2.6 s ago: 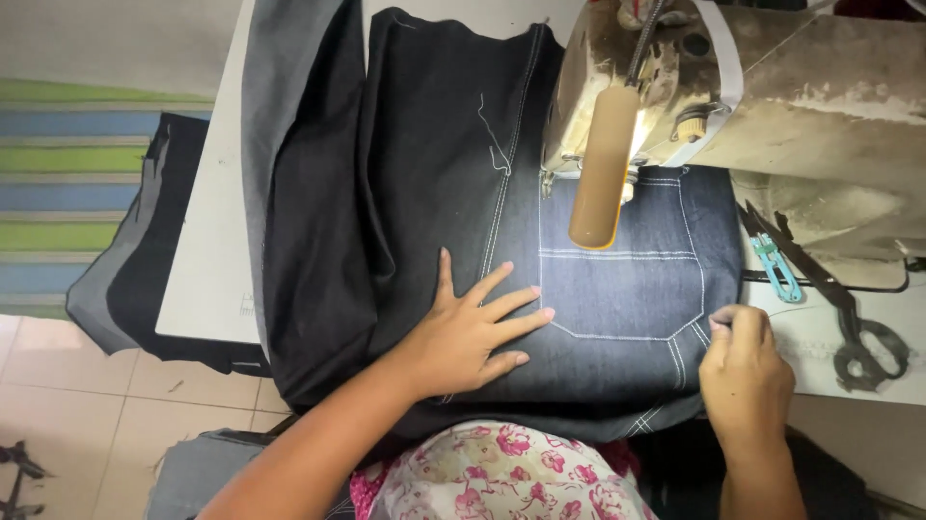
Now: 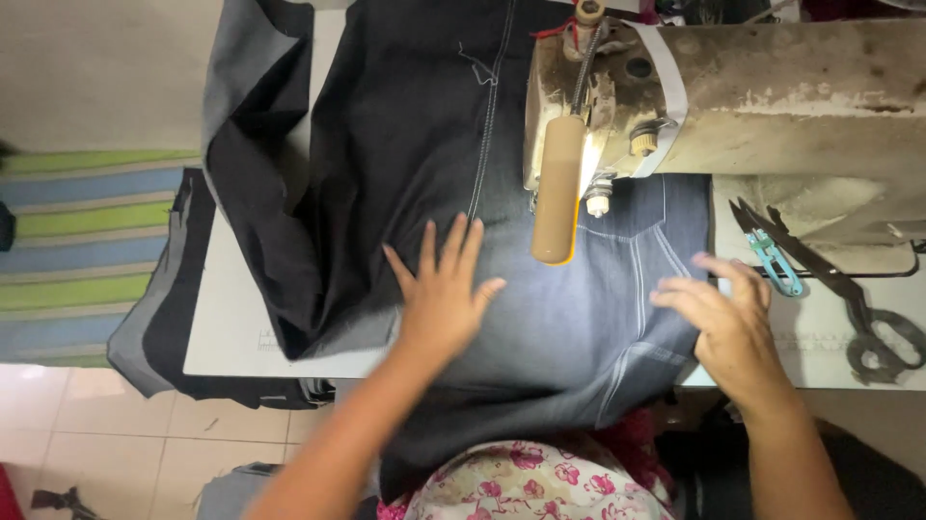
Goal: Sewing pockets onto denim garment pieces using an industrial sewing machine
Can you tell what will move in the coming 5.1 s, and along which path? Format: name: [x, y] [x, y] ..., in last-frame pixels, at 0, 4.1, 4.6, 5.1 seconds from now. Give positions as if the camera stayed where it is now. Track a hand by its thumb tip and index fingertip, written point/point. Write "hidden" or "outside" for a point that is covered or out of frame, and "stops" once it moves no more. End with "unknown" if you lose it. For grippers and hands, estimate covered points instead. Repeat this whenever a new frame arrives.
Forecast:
dark denim garment piece with white-stitched pocket: [485, 231] [447, 218] [458, 238] [452, 248]
left hand: [503, 284]/[481, 224] [277, 326]/[264, 334] [196, 228]/[183, 223] [531, 329]/[537, 286]

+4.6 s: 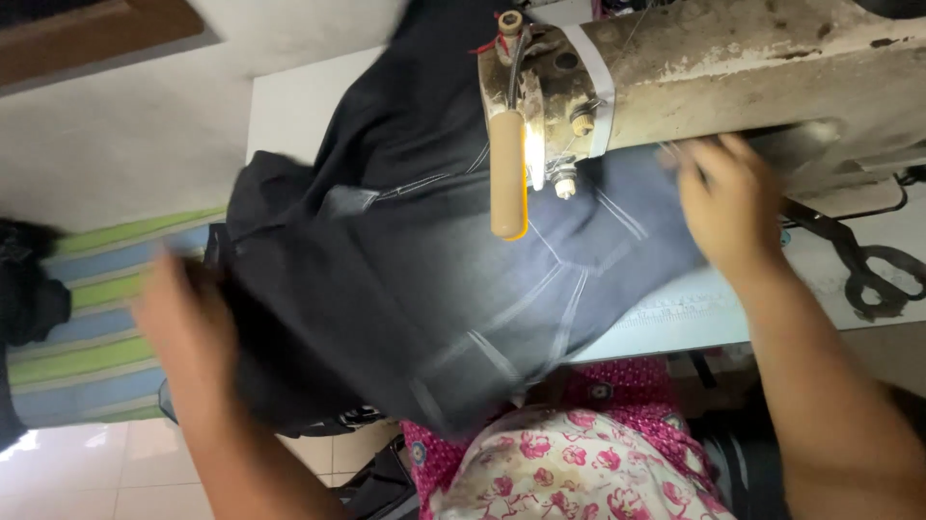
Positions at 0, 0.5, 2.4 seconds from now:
dark denim garment piece with white-stitched pocket: [441, 238] [443, 251] [433, 193]
left hand: [212, 267]/[200, 264] [525, 314]/[526, 274] [516, 245]/[529, 230]
right hand: [701, 166]/[683, 161] [699, 295]/[680, 280] [779, 183]/[694, 116]

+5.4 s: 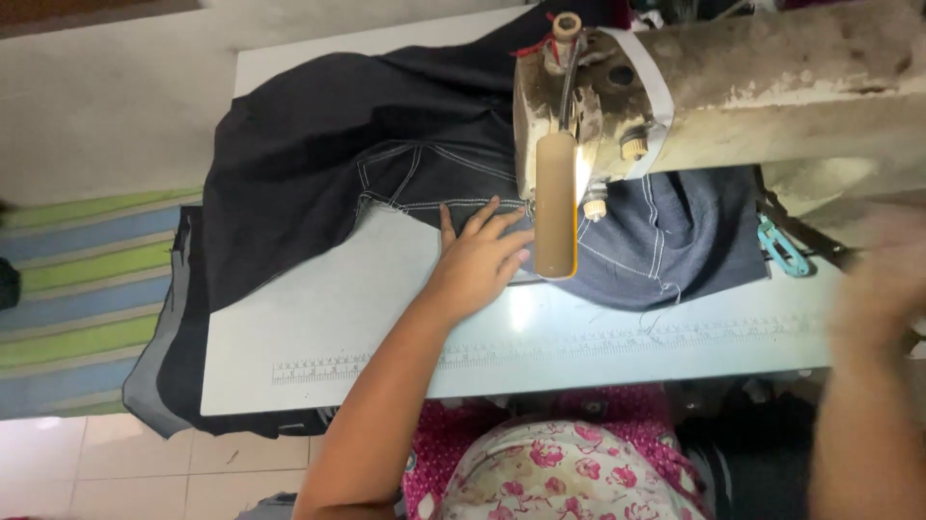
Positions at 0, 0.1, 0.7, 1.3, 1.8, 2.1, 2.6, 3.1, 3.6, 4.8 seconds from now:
dark denim garment piece with white-stitched pocket: [463, 166] [462, 168] [490, 181] [506, 205] [512, 210] [512, 209] [508, 207] [500, 180] [499, 161] [445, 106]
left hand: [516, 253]/[531, 240] [485, 236]/[497, 221] [498, 225]/[506, 210] [519, 320]/[544, 297] [550, 352]/[555, 311] [545, 314]/[524, 298] [544, 353]/[555, 330] [526, 320]/[540, 308] [518, 282]/[532, 274] [542, 145]/[550, 100]

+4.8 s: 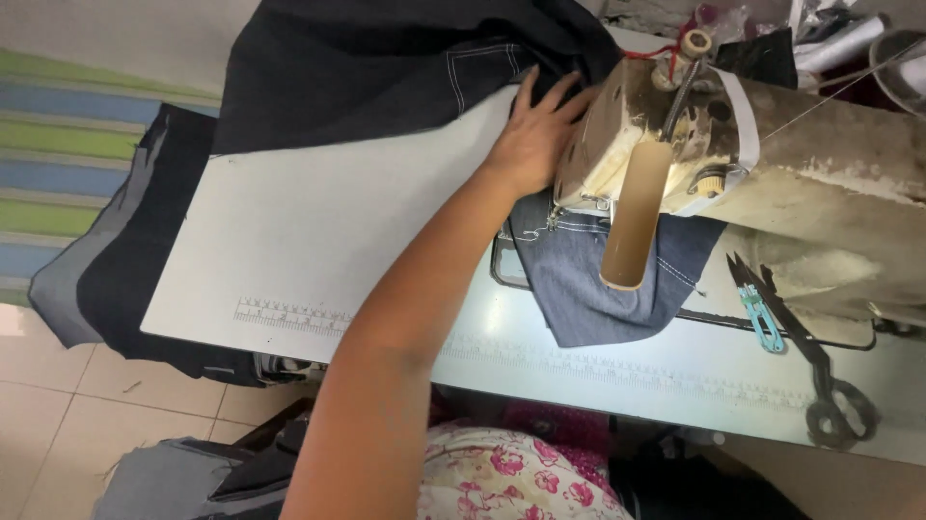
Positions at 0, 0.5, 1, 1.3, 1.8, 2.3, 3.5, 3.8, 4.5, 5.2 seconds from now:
dark denim garment piece with white-stitched pocket: [499, 79] [483, 88] [411, 144] [411, 147] [405, 130] [305, 147] [327, 282] [355, 276] [311, 277] [325, 285]
turquoise thread snips: [758, 311] [758, 311] [758, 311] [758, 311] [758, 311] [758, 311] [575, 312] [541, 333] [620, 321] [472, 322]
left hand: [580, 149]/[602, 108] [527, 136]/[534, 111] [506, 234]/[530, 204] [506, 233]/[528, 202] [533, 186]/[539, 175] [425, 146]/[431, 116] [497, 291]/[494, 279] [498, 284]/[491, 270] [462, 334]/[459, 274] [408, 309]/[446, 302]

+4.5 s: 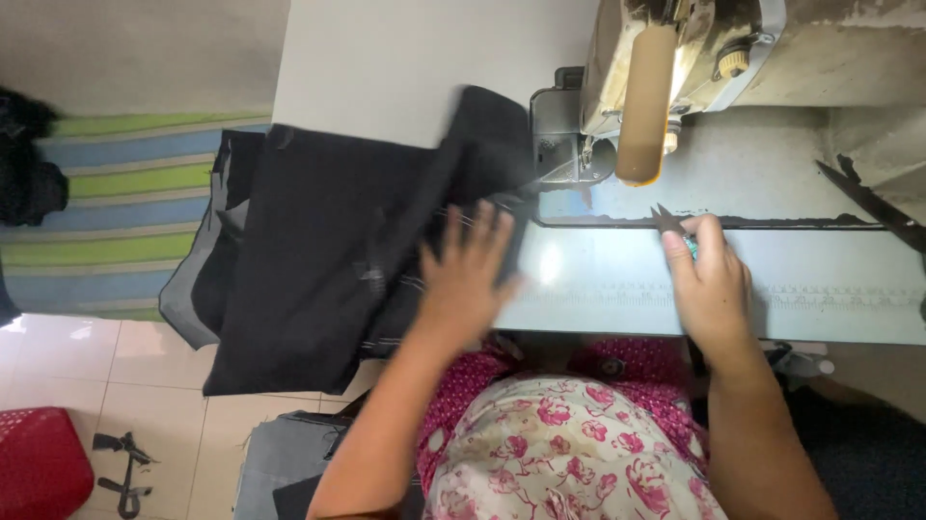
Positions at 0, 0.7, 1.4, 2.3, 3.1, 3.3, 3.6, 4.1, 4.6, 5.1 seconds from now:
dark denim garment piece with white-stitched pocket: [369, 246] [382, 249] [353, 200] [438, 228] [538, 236] [601, 262] [564, 255] [610, 257] [613, 250] [593, 249]
turquoise thread snips: [679, 235] [522, 260] [756, 188] [855, 179] [855, 179] [855, 179] [855, 179] hidden hidden hidden
left hand: [516, 277]/[504, 221] [460, 260]/[496, 250] [470, 189]/[462, 143] [469, 111]/[458, 77] [569, 88]/[572, 61] [546, 96]/[544, 54] [543, 134]/[552, 106] [547, 154]/[556, 121] [508, 151]/[517, 116] [575, 180]/[579, 175]
right hand: [665, 236]/[670, 230] [517, 265]/[539, 284] [673, 229]/[683, 208] [634, 312]/[589, 265] [779, 330]/[777, 292] [910, 331]/[895, 318] [758, 248]/[727, 214] [709, 246]/[705, 197] [669, 196]/[670, 155] [852, 203]/[866, 189]

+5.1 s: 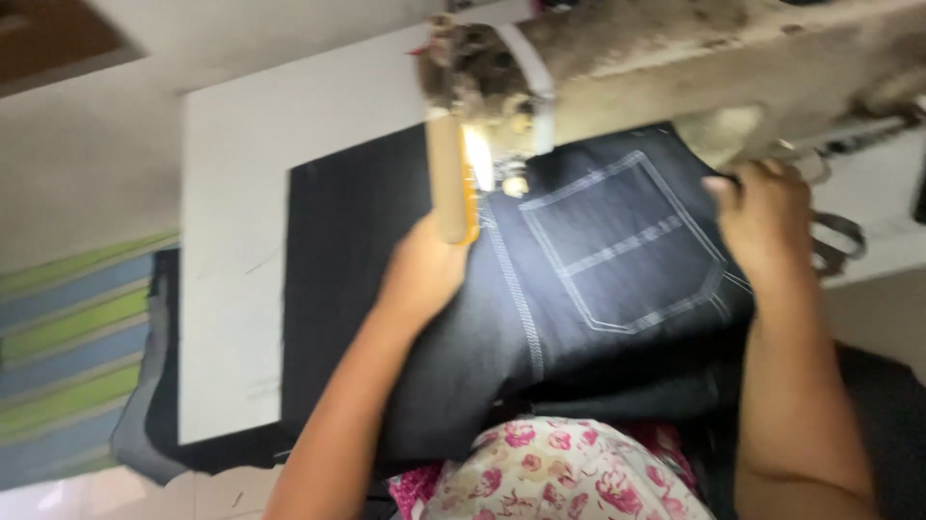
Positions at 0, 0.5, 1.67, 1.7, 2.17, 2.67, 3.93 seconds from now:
left hand: [465, 232]/[469, 226] [544, 198]/[523, 189] [536, 195]/[523, 197] [532, 195]/[521, 195] [512, 199]/[513, 195] [554, 316]/[558, 304] outside
right hand: [707, 192]/[714, 177] [686, 207]/[698, 197] [573, 203]/[581, 200] [576, 205]/[584, 202] [569, 215]/[581, 211] [617, 211]/[627, 208] unknown

